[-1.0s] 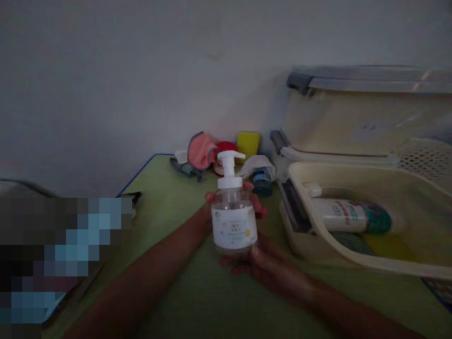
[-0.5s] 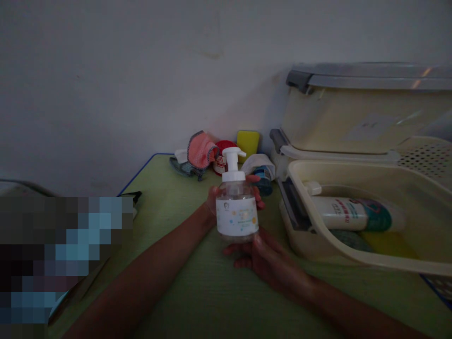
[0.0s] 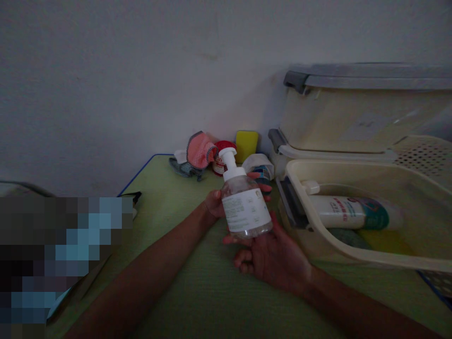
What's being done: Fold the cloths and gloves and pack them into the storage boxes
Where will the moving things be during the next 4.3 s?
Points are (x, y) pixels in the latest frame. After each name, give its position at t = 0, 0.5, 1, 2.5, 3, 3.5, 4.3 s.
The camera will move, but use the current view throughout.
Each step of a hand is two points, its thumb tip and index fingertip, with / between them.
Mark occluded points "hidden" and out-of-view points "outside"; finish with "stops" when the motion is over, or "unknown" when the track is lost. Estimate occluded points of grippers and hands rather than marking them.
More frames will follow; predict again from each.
clear pump bottle: (244, 202) (245, 194) (243, 198) hidden outside (404, 210) (375, 234)
left hand: (220, 192)/(256, 173) (235, 187)/(254, 173) (225, 183)/(254, 174) unknown
right hand: (263, 207)/(230, 222) (257, 219)/(243, 213) (266, 206)/(236, 232) (436, 146)/(344, 158) outside/(438, 159) (438, 208)/(408, 203) (388, 206)/(379, 225)

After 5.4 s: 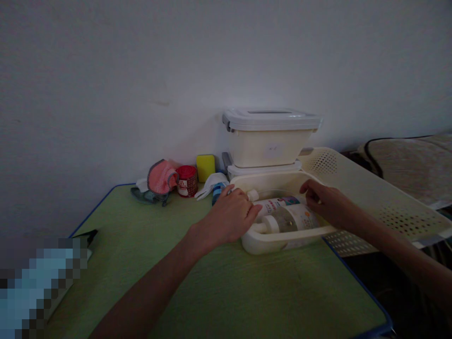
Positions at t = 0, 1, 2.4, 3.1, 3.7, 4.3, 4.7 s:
white lid of the shallow box: (273, 115) (273, 115) (276, 115) (277, 110) (289, 94) (314, 166) (297, 193)
left hand: (261, 205)/(250, 214) (232, 164)/(232, 172) (246, 121)/(240, 123) (249, 121)/(249, 118) (255, 103)/(245, 88) (279, 223)/(244, 164) (265, 233)/(241, 194)
right hand: (307, 198)/(303, 195) (318, 193)/(314, 189) (320, 112)/(320, 122) (324, 107)/(318, 115) (353, 104)/(342, 109) (422, 195)/(384, 173) unknown

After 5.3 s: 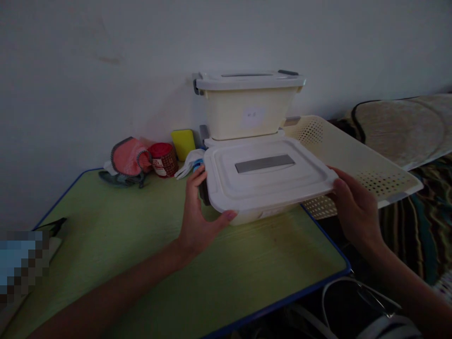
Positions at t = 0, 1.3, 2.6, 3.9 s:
white lid of the shallow box: (265, 168) (259, 180) stops
left hand: (236, 211)/(211, 173) (202, 176)/(212, 181) (207, 181)/(177, 136) (207, 179)/(192, 152)
right hand: (331, 178)/(320, 168) (310, 173)/(303, 164) (309, 171)/(305, 151) (304, 173)/(303, 156)

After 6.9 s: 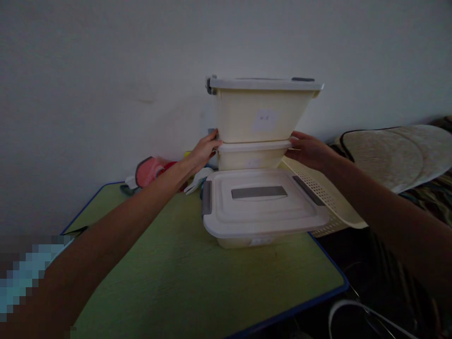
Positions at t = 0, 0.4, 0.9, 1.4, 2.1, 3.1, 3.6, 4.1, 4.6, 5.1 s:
white lid of the shallow box: (260, 197) (260, 197) (260, 197) (260, 197) (273, 230) (254, 180) stops
shallow cream storage box: (260, 238) (260, 238) (260, 238) (260, 238) (271, 252) (254, 200) (257, 203) stops
medium lidded cream storage box: (254, 155) (270, 133) (282, 176) (298, 208) (314, 225) (264, 156) stops
deep cream storage box: (262, 115) (288, 44) (332, 51) (385, 52) hidden (286, 70) (282, 75) (295, 70) (336, 18) hidden
white lid of the deep box: (265, 83) (287, 50) hidden hidden hidden outside (297, 2) outside outside hidden
left hand: (223, 144)/(223, 128) (221, 108)/(232, 101) (224, 133)/(229, 123) (225, 159)/(228, 137) (232, 182)/(234, 139) (221, 129)/(222, 110) (225, 127)/(221, 106) (247, 102)/(227, 81) (273, 72)/(243, 55) unknown
right hand: (286, 142)/(281, 135) (325, 106)/(309, 98) (363, 139)/(351, 132) (407, 162)/(384, 148) (418, 170)/(399, 151) (316, 119)/(308, 116) (315, 114)/(306, 113) (321, 100)/(316, 86) (341, 83)/(345, 65) unknown

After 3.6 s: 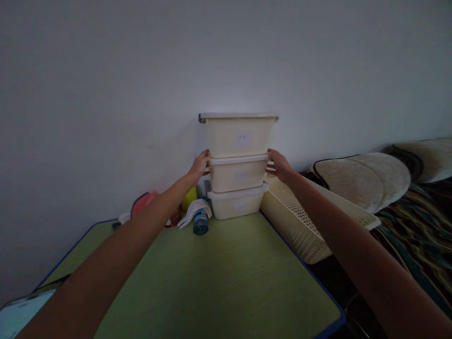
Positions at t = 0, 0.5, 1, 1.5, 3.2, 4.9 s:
deep cream storage box: (239, 137) (241, 137) (245, 126) (257, 161) (201, 338) hidden
white lid of the deep box: (239, 115) (241, 115) (245, 101) (260, 116) (195, 262) (191, 258)
left hand: (214, 159)/(214, 149) (223, 148)/(216, 138) (229, 139)/(221, 131) (226, 178)/(216, 156) unknown
right hand: (266, 151)/(264, 150) (260, 146)/(259, 139) (261, 140)/(267, 132) (281, 179)/(298, 160) (247, 261)/(238, 246) (232, 227)/(225, 223)

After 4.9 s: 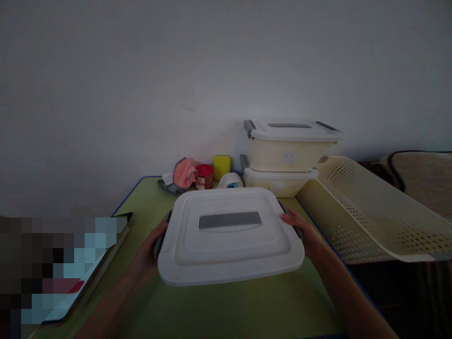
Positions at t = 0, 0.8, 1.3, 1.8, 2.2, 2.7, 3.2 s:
white lid of the deep box: (230, 229) (231, 225) (282, 136) (295, 125) stops
left hand: (170, 219)/(179, 208) (171, 270)/(163, 227) (230, 162)/(213, 132) (266, 133)/(261, 131) (265, 131)/(260, 130) (268, 127)/(261, 130) (267, 130)/(263, 127)
right hand: (277, 211)/(264, 203) (296, 260)/(297, 226) (354, 160)/(359, 136) (345, 133)/(340, 127) (337, 130)/(337, 124) stops

